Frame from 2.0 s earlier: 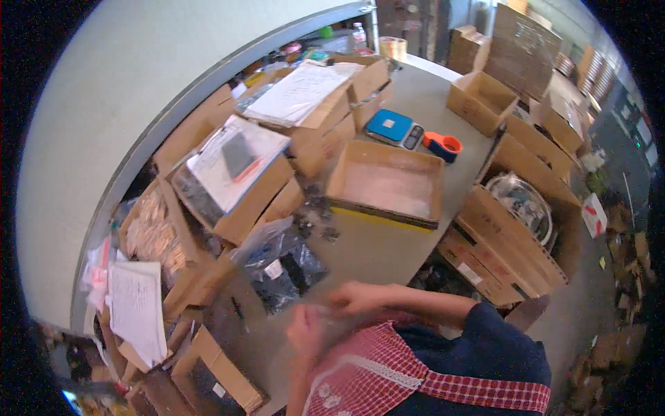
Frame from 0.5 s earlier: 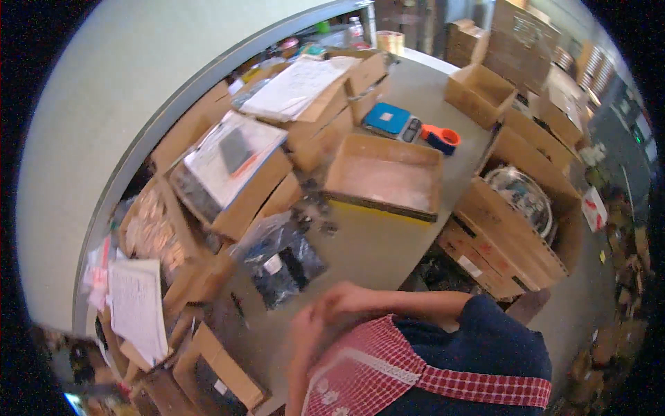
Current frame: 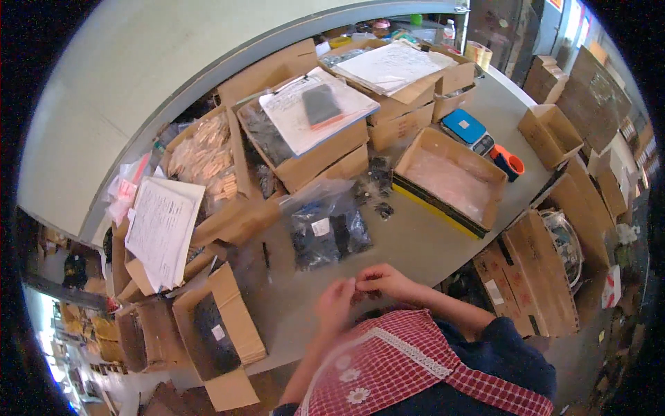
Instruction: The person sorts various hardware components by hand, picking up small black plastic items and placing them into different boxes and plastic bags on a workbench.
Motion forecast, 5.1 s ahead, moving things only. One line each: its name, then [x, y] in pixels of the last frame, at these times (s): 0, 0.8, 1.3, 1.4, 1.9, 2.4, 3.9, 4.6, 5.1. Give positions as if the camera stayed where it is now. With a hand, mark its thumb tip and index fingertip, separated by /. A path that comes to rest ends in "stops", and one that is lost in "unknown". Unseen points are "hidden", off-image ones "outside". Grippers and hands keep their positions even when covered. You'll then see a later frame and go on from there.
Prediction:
right hand: [360, 287]/[359, 290] [364, 293]/[359, 286] [359, 289]/[358, 278] [359, 289]/[358, 279] [361, 286]/[360, 279] [361, 283]/[357, 276] [363, 298]/[363, 294] [357, 294]/[356, 279] [359, 291]/[355, 281]

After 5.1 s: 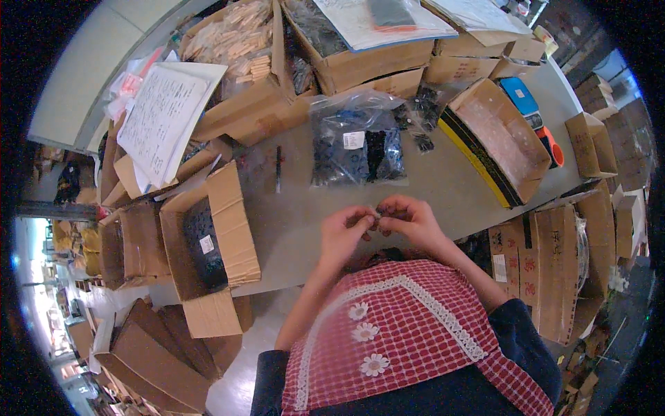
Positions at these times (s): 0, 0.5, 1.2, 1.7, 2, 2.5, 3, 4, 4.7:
left hand: [371, 218]/[374, 215] [372, 219]/[374, 215] [374, 222]/[372, 216] [376, 221]/[370, 218] [380, 222]/[373, 219] [375, 223]/[372, 222] [378, 223]/[373, 218] [355, 209]/[344, 186] [365, 224]/[355, 202]
right hand: [384, 223]/[380, 210] [385, 224]/[381, 211] [380, 225]/[377, 207] [383, 229]/[383, 221] [393, 213]/[394, 205] [389, 228]/[380, 217] [391, 227]/[390, 223] [390, 217]/[392, 199] [371, 184]/[364, 164]

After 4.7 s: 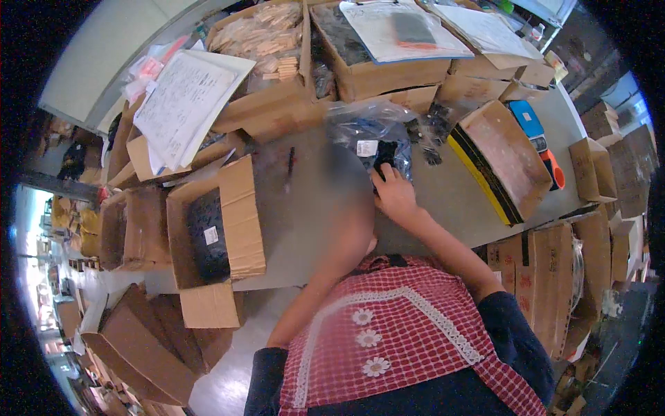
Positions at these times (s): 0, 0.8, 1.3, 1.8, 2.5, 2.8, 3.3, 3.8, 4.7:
small clear plastic bag: [377, 219] [373, 224] [374, 226] [374, 227] [382, 233] [383, 231] [385, 228] [379, 225] [369, 222]
pinch of small black plastic parts: [382, 173] [384, 217] [387, 217] hidden hidden hidden hidden hidden hidden
left hand: [370, 230]/[362, 208] [381, 229]/[378, 216] [385, 232]/[383, 217] [386, 232]/[378, 218] [389, 236]/[389, 216] [386, 238]/[389, 227] [397, 237]/[399, 219] [389, 231]/[386, 217] [383, 225]/[371, 214]
right hand: [379, 192]/[374, 172] [393, 218]/[386, 213] [399, 228]/[378, 225] [394, 241]/[375, 226] [395, 237]/[383, 227] [396, 239]/[381, 232] [401, 221]/[391, 215] [393, 220]/[385, 212] [387, 193]/[390, 180]

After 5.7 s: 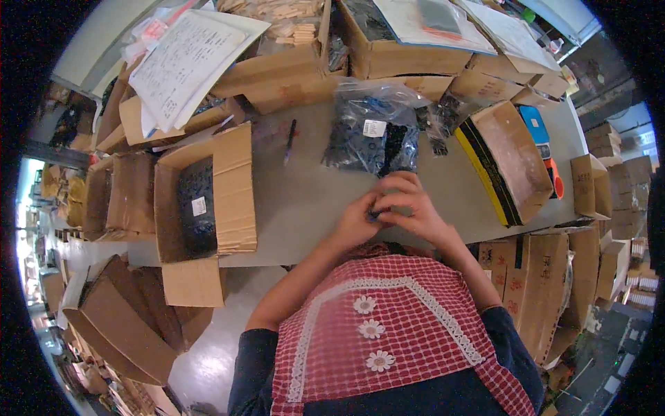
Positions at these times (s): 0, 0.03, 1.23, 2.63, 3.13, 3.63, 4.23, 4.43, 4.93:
pinch of small black plastic parts: hidden hidden [399, 183] [391, 187] [374, 210] hidden hidden hidden hidden
pinch of small black plastic parts: hidden hidden hidden hidden hidden hidden [387, 168] [407, 168] [416, 179]
left hand: [385, 218]/[387, 198] [386, 218]/[386, 200] [377, 215]/[377, 198] [380, 216]/[380, 197] [378, 214]/[374, 193] [382, 215]/[377, 195] [385, 214]/[372, 209] stops
right hand: [385, 216]/[383, 204] [386, 213]/[383, 201] [404, 188]/[406, 181] [394, 190]/[401, 182] [376, 213]/[373, 202] [384, 211]/[377, 205] [388, 177]/[388, 160] [400, 172]/[402, 157] [407, 182]/[406, 171]

